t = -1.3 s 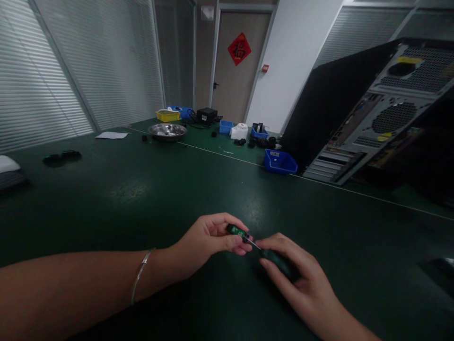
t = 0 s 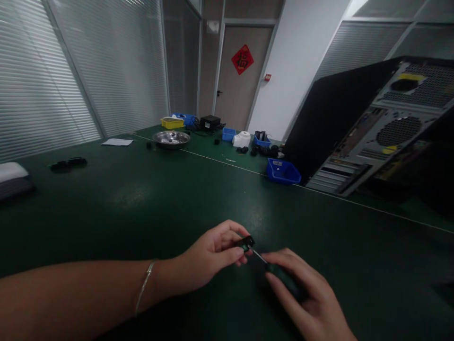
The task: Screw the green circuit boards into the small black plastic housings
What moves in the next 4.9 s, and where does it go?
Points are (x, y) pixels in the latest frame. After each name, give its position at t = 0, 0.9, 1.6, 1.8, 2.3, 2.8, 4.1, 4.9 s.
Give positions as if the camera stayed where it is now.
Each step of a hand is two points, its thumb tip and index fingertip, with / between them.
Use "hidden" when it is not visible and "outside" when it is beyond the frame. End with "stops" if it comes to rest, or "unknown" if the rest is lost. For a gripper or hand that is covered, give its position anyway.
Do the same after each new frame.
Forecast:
green-handled screwdriver: (279, 274) (276, 272) (274, 272) (276, 271) (282, 267) (276, 270) (279, 282) (291, 286)
small black plastic housing: (245, 243) (238, 245) (241, 248) (242, 245) (244, 272) (242, 290) (246, 278) (246, 253)
small green circuit board: (245, 246) (241, 244) (238, 238) (238, 236) (250, 267) (268, 338) (268, 338) (269, 285)
left hand: (246, 254)/(251, 237) (247, 250)/(253, 245) (247, 247)/(254, 249) (247, 247)/(251, 245) (253, 281)/(255, 277) (254, 318)/(261, 294) (250, 290)/(258, 279) (252, 251)/(254, 245)
right hand: (269, 278)/(261, 262) (266, 274)/(257, 258) (266, 276)/(257, 260) (268, 275)/(260, 259) (272, 268)/(265, 254) (268, 271)/(261, 261) (260, 287)/(266, 297) (263, 303)/(266, 285)

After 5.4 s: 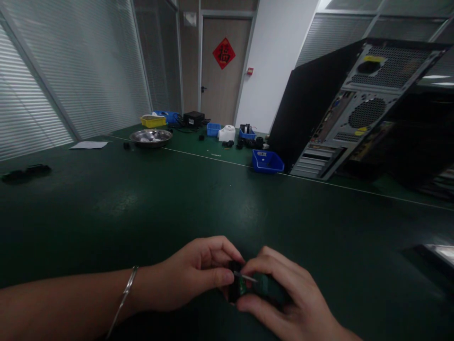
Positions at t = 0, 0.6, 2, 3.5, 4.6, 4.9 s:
green-handled screwdriver: (265, 286) (265, 289) (255, 296) (254, 283) stops
small black plastic housing: (235, 282) (235, 282) (232, 273) (231, 262) stops
left hand: (243, 281)/(246, 269) (242, 282)/(245, 269) (243, 289)/(247, 271) (231, 264)/(245, 246) (231, 265)/(247, 256) (232, 265)/(249, 257)
right hand: (238, 303)/(240, 283) (239, 305)/(240, 282) (237, 310)/(230, 273) (240, 294)/(232, 269) (240, 295)/(238, 288) (240, 295)/(238, 287)

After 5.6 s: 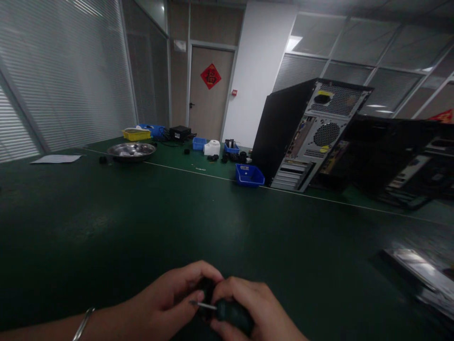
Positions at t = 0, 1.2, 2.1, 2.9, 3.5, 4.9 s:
green-handled screwdriver: (228, 312) (229, 310) (229, 309) (231, 309) (233, 275) (231, 284)
small black plastic housing: (206, 292) (200, 269) (180, 224) (195, 243) (199, 250) (198, 263)
left hand: (211, 297)/(227, 291) (204, 260)/(217, 258) (183, 217)/(188, 211) (199, 235)/(206, 232) (201, 257)/(214, 246) (203, 275)/(208, 262)
right hand: (216, 331)/(213, 320) (217, 327)/(206, 308) (216, 325)/(207, 309) (217, 323)/(208, 308) (228, 284)/(217, 255) (224, 289)/(207, 265)

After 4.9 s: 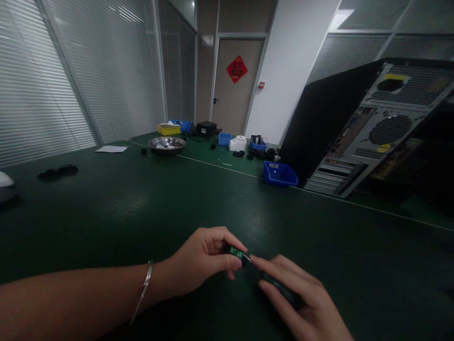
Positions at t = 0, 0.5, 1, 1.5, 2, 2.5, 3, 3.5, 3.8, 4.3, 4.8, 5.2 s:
small black plastic housing: (237, 254) (237, 251) (238, 252) (233, 242) (242, 243) (242, 251) (238, 253) (240, 250) (239, 247) (239, 247) (242, 250) (242, 251)
small green circuit board: (236, 253) (236, 251) (237, 252) (231, 244) (239, 246) (240, 254) (240, 254) (240, 254) (241, 248) (240, 248) (242, 250) (243, 251)
left hand: (243, 266)/(247, 255) (243, 267)/(248, 252) (246, 268)/(249, 254) (243, 255)/(235, 237) (243, 255)/(250, 244) (242, 261)/(247, 253) (241, 266)/(245, 261) (244, 270)/(250, 251) (244, 259)/(251, 245) (242, 255)/(250, 243) (246, 252)/(253, 249) (246, 254)/(254, 250)

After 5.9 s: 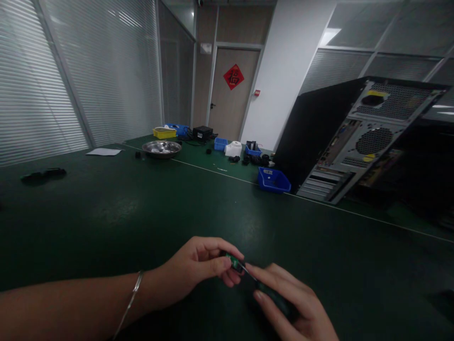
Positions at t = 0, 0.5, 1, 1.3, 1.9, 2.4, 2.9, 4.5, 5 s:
small black plastic housing: (235, 263) (225, 248) (222, 245) (217, 241) (231, 265) (229, 258) (228, 259) hidden hidden
left hand: (236, 264)/(244, 260) (229, 257)/(233, 247) (225, 243)/(234, 231) (219, 234)/(230, 227) (235, 259)/(243, 257) (231, 260)/(237, 256) (237, 270)/(242, 258) unknown

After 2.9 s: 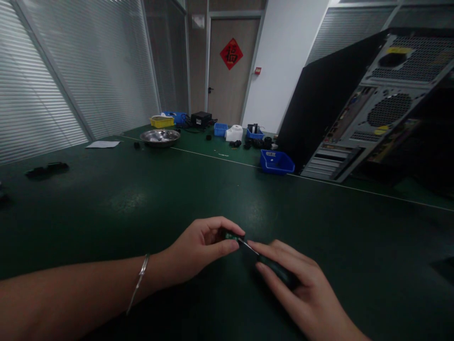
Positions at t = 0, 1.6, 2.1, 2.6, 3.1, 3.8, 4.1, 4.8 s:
green-handled screwdriver: (270, 264) hidden hidden hidden (271, 273) (272, 275) (269, 271) (267, 270)
small green circuit board: (231, 237) hidden hidden (224, 230) (228, 240) stops

